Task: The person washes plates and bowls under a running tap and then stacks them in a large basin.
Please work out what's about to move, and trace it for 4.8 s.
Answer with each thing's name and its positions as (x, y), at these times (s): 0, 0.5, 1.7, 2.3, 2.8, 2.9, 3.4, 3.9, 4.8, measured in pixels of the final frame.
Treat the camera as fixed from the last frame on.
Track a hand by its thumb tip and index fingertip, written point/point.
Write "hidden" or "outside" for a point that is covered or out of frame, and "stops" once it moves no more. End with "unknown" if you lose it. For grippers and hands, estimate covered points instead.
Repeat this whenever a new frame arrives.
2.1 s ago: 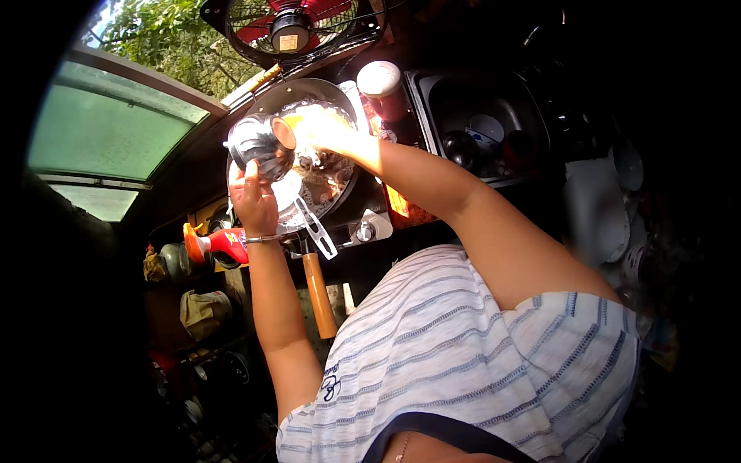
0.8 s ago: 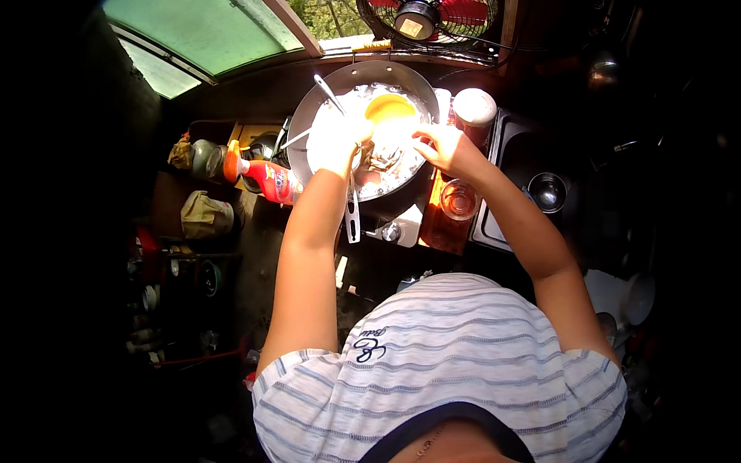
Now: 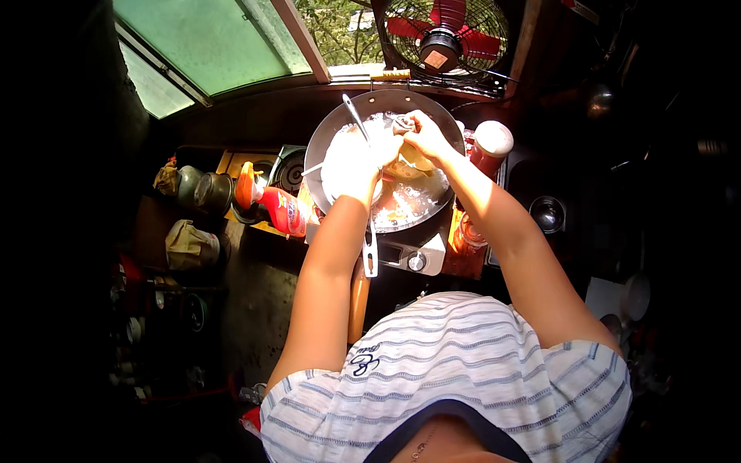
yellow patterned bowl: (408, 156) (406, 147) (380, 140) (368, 146) (405, 166) (404, 156) (379, 145) (389, 147) (537, 207)
grey-brown dishcloth: (404, 125) (399, 171) (416, 163) (407, 137) (401, 124) (435, 150) (395, 126) (419, 152) hidden
left hand: (401, 138)/(386, 136) (397, 134)/(396, 127) (345, 127)/(373, 122) (333, 132)/(354, 132) (382, 141)/(391, 152) (365, 140)/(378, 139) (367, 141)/(375, 137) (375, 147)/(384, 145) (318, 191)/(319, 190)
right hand: (403, 135)/(401, 124) (385, 160)/(382, 160) (406, 115)/(396, 125) (403, 127)/(399, 120) (395, 117)/(383, 122) (413, 113)/(398, 119) (400, 114)/(391, 109) (411, 119)/(402, 119) (552, 214)/(554, 210)

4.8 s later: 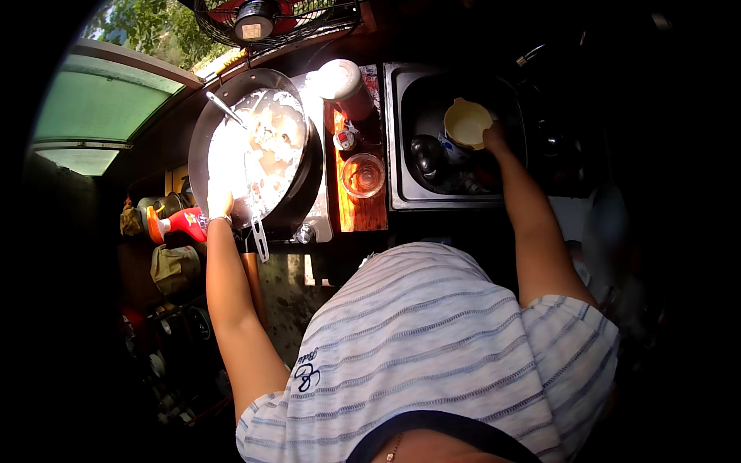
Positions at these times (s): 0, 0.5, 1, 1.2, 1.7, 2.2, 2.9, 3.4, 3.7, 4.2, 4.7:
yellow patterned bowl: (468, 123) (455, 140) (459, 134) stops
white ceramic bowl: hidden (240, 155) (233, 149) (235, 163) (233, 154) (234, 153) (233, 161) (225, 166) (226, 156) (290, 133) (471, 119)
grey-brown dishcloth: hidden hidden (304, 131) (289, 126) (251, 178) (259, 162) (231, 143) (215, 153) (261, 145) hidden hidden
left hand: (227, 186)/(229, 183) (236, 156)/(234, 146) (223, 150)/(229, 139) (229, 157)/(240, 147) (226, 158)/(242, 151) (201, 152)/(228, 142) (244, 162)/(249, 153) (213, 157)/(222, 140) (213, 161)/(217, 150) (238, 147)/(252, 134) (279, 140)/(287, 137)
right hand: (484, 129)/(487, 123) (439, 130)/(442, 127) (287, 124)/(274, 115) (270, 110)/(274, 105) (239, 163)/(241, 155) (218, 141)/(221, 139) (221, 142)/(226, 133) (215, 165)/(209, 147) (231, 121)/(226, 112) (320, 119)/(302, 111) (465, 129)/(467, 125)

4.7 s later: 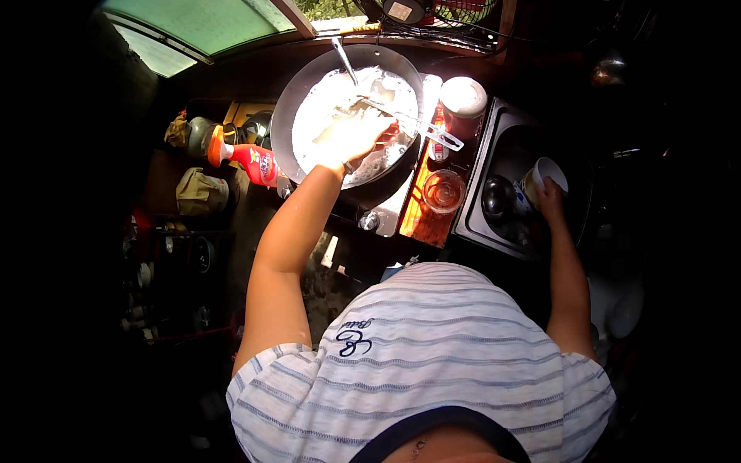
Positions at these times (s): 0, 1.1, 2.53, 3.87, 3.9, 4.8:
small orange-red bowl: hidden (360, 132) (362, 140) (315, 123) (313, 122) (554, 236)
grey-brown dishcloth: hidden (358, 112) (305, 69) (307, 160) (307, 161) hidden
left hand: (384, 123)/(389, 123) (332, 125)/(331, 114) (343, 133)/(354, 131) (315, 109)/(319, 110) (312, 109)/(314, 109) (526, 141)/(553, 139)
right hand: (538, 186)/(542, 183) (366, 117)/(357, 104) (281, 23)/(285, 28) (320, 153)/(320, 144) (318, 158)/(318, 147) (606, 271)/(612, 273)

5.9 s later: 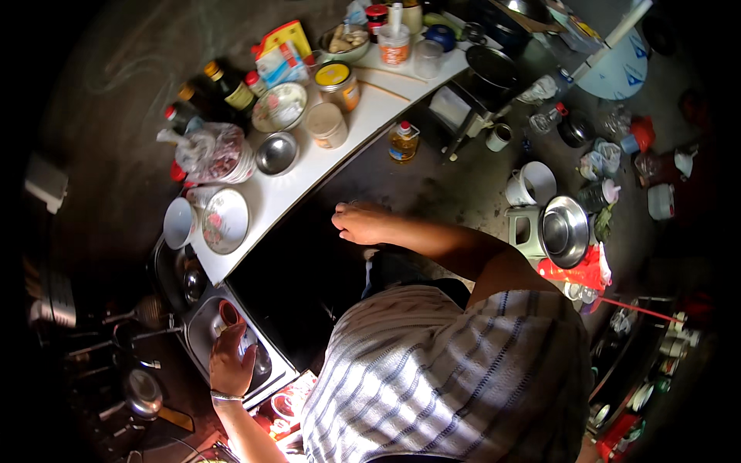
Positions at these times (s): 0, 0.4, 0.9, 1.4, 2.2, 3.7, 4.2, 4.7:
stack of white bowls: (237, 163) (237, 163) (237, 163) (237, 163) (237, 163) (237, 163) (229, 163) (204, 174)
left hand: (250, 349)/(243, 328) (334, 262)/(337, 240) (460, 169)/(468, 151) (404, 201)/(398, 184) (308, 294)/(292, 283) (240, 186)/(243, 190) (231, 166)/(226, 175) (220, 180)/(220, 175)
right hand: (343, 235)/(345, 227) (376, 215)/(377, 207) (485, 154)/(482, 147) (469, 165)/(466, 154) (277, 171)/(274, 160) unknown

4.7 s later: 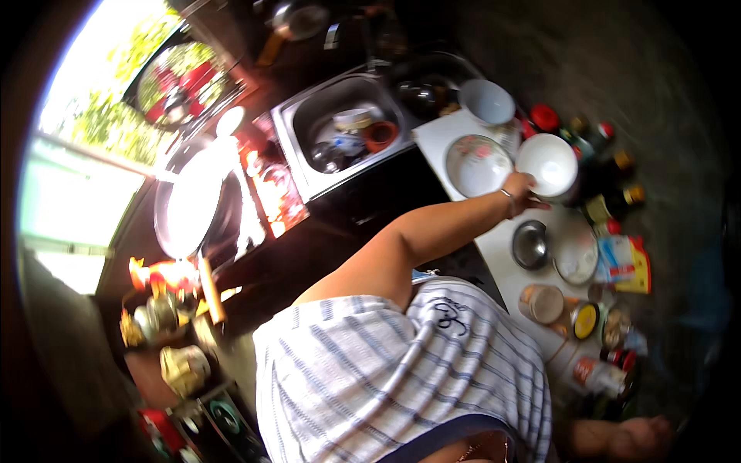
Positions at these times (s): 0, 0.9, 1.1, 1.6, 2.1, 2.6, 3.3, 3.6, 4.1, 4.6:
stack of white bowls: (545, 166) (178, 207) (192, 200) (201, 186) (198, 188) hidden hidden hidden hidden hidden
shallow stainless steel bowl: (531, 244) (531, 244) (531, 244) (538, 248) (341, 185) (169, 155) (201, 187) stops
floral deep plate: (574, 247) (574, 247) (574, 247) (574, 247) (574, 247) (574, 247) (553, 207) (416, 159) (276, 166) (220, 165)
white paper tissue: (573, 264) (573, 264) (573, 264) (573, 264) (573, 264) (573, 264) (552, 222) (428, 169) (280, 161) (215, 197)
left hand: (534, 182)/(537, 177) (172, 202)/(176, 199) (183, 192)/(186, 190) (190, 186)/(180, 176) (328, 184)/(339, 153) (163, 163)/(164, 159) (181, 194)/(179, 186) (182, 177)/(177, 167) (265, 179)/(280, 159) (223, 177)/(231, 172)

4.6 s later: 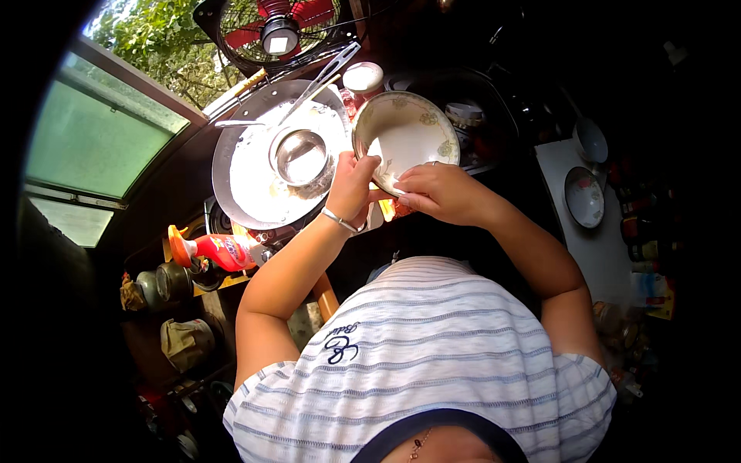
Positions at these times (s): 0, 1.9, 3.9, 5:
floral deep plate: (405, 141) outside outside (214, 248)
left hand: (378, 156)/(376, 150) outside outside (227, 270)/(212, 245)
right hand: (406, 198)/(403, 191) outside (388, 440)/(379, 439) (298, 191)/(294, 180)

